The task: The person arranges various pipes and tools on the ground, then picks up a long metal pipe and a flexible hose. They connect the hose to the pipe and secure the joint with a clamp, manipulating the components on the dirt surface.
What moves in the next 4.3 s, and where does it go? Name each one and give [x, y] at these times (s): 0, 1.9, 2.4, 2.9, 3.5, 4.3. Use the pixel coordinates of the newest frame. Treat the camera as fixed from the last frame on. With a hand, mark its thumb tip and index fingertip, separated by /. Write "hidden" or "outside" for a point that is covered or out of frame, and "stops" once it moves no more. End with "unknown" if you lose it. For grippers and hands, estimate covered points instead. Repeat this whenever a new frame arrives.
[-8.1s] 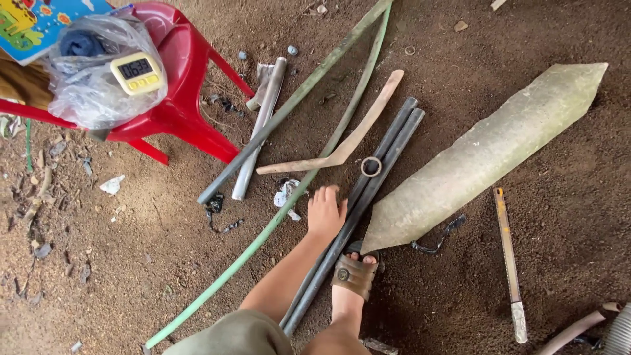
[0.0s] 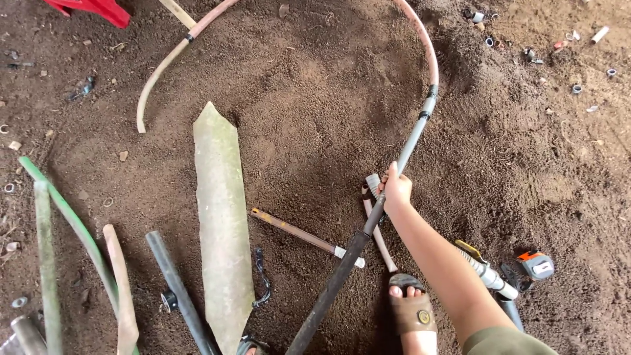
long joined gray pipe with curved pink hose: [402, 163] [390, 169] [391, 165] [369, 164] [372, 167] [380, 168]
right hand: [395, 163]/[388, 173] [376, 184]/[372, 188] [373, 187]/[368, 189] [357, 177]/[354, 174] [359, 178]/[355, 179] [368, 186]/[361, 189]

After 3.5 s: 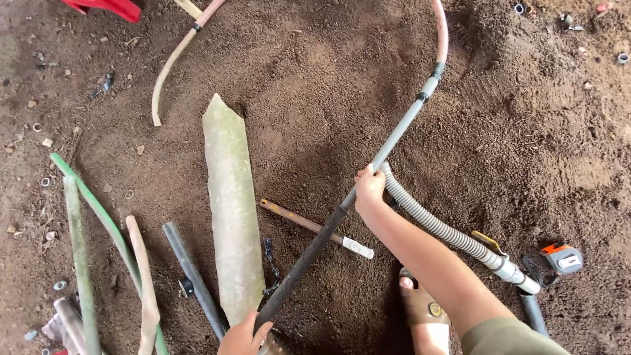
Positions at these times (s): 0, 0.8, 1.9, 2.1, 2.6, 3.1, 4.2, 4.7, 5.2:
long joined gray pipe with curved pink hose: [385, 154] [398, 154] [405, 151] [401, 148] [395, 152] [378, 167] [347, 192] stops
roll of black electrical tape: [186, 287] [186, 287] [186, 287] [186, 287] [186, 287] [186, 287] [186, 287] [191, 284] [203, 263]
left hand: [270, 322]/[261, 323] [294, 277]/[283, 260] [336, 237]/[328, 234] [330, 236]/[321, 234] [330, 237]/[320, 233] [326, 246]/[316, 241] [191, 299]/[192, 297] [204, 283]/[200, 283] [233, 257]/[231, 256]
right hand: [371, 166]/[367, 167] [381, 174]/[374, 177] [558, 208]/[551, 209] [557, 234]/[574, 228] [550, 253]/[590, 238] [487, 236]/[498, 215] unknown

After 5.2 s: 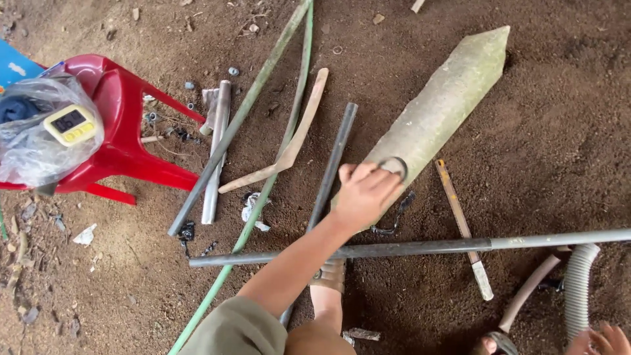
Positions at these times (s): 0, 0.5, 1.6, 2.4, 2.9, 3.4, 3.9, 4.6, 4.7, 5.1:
roll of black electrical tape: [392, 170] [454, 248] [463, 271] [460, 272] [463, 273] [461, 276] [456, 272] [457, 274] [457, 279] [457, 288]
left hand: [405, 185]/[400, 181] [462, 264]/[460, 254] [474, 296]/[470, 283] [466, 298]/[461, 285] [472, 306]/[471, 290] [471, 307]/[471, 292] [460, 290]/[459, 282] [455, 293]/[454, 285] [455, 296]/[455, 289] [453, 296]/[454, 294]
right hand: [586, 327]/[609, 314] [488, 284]/[501, 261] [479, 291]/[489, 285] [560, 293]/[574, 290] [468, 295]/[481, 285] [471, 289]/[478, 289] [466, 276]/[473, 274] [470, 288]/[468, 279] [471, 287]/[472, 288] [477, 299]/[472, 304]

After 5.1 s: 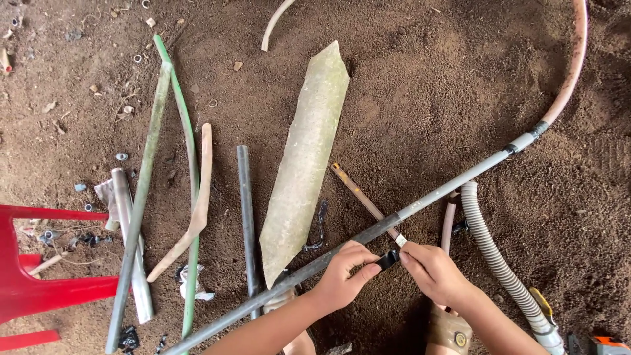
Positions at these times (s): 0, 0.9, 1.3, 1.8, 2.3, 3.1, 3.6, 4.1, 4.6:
roll of black electrical tape: [383, 261] [387, 268] [387, 277] [367, 262] [380, 261] [404, 257] stops
left hand: [380, 270]/[382, 268] [383, 267]/[380, 272] [380, 259]/[372, 275] [330, 229]/[352, 259] [348, 234]/[380, 257] [409, 267]/[409, 254] [409, 267]/[411, 259] [404, 264]/[405, 258] [405, 262]/[398, 262]
right hand: [404, 261]/[403, 267] [401, 253]/[398, 265] [408, 261]/[401, 269] [411, 256]/[406, 266] [429, 247]/[421, 260] [421, 254]/[418, 271] [417, 256]/[413, 270] [409, 258]/[404, 267] [415, 262]/[401, 288]

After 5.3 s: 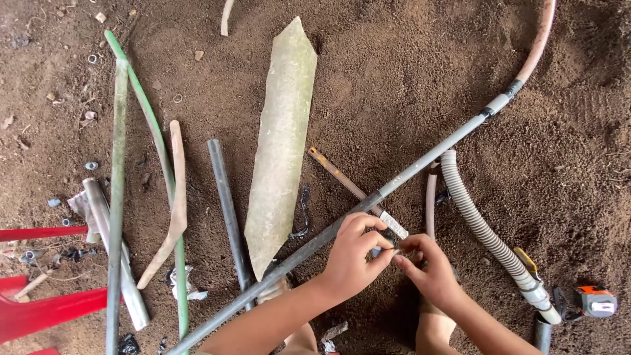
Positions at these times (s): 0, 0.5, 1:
roll of black electrical tape: [383, 247] [388, 235] [395, 228]
left hand: [391, 252]/[386, 249] [390, 253]/[385, 253] [376, 209]/[370, 213]
right hand: [395, 263]/[401, 248] [388, 256]/[396, 244] [389, 238]/[397, 239]

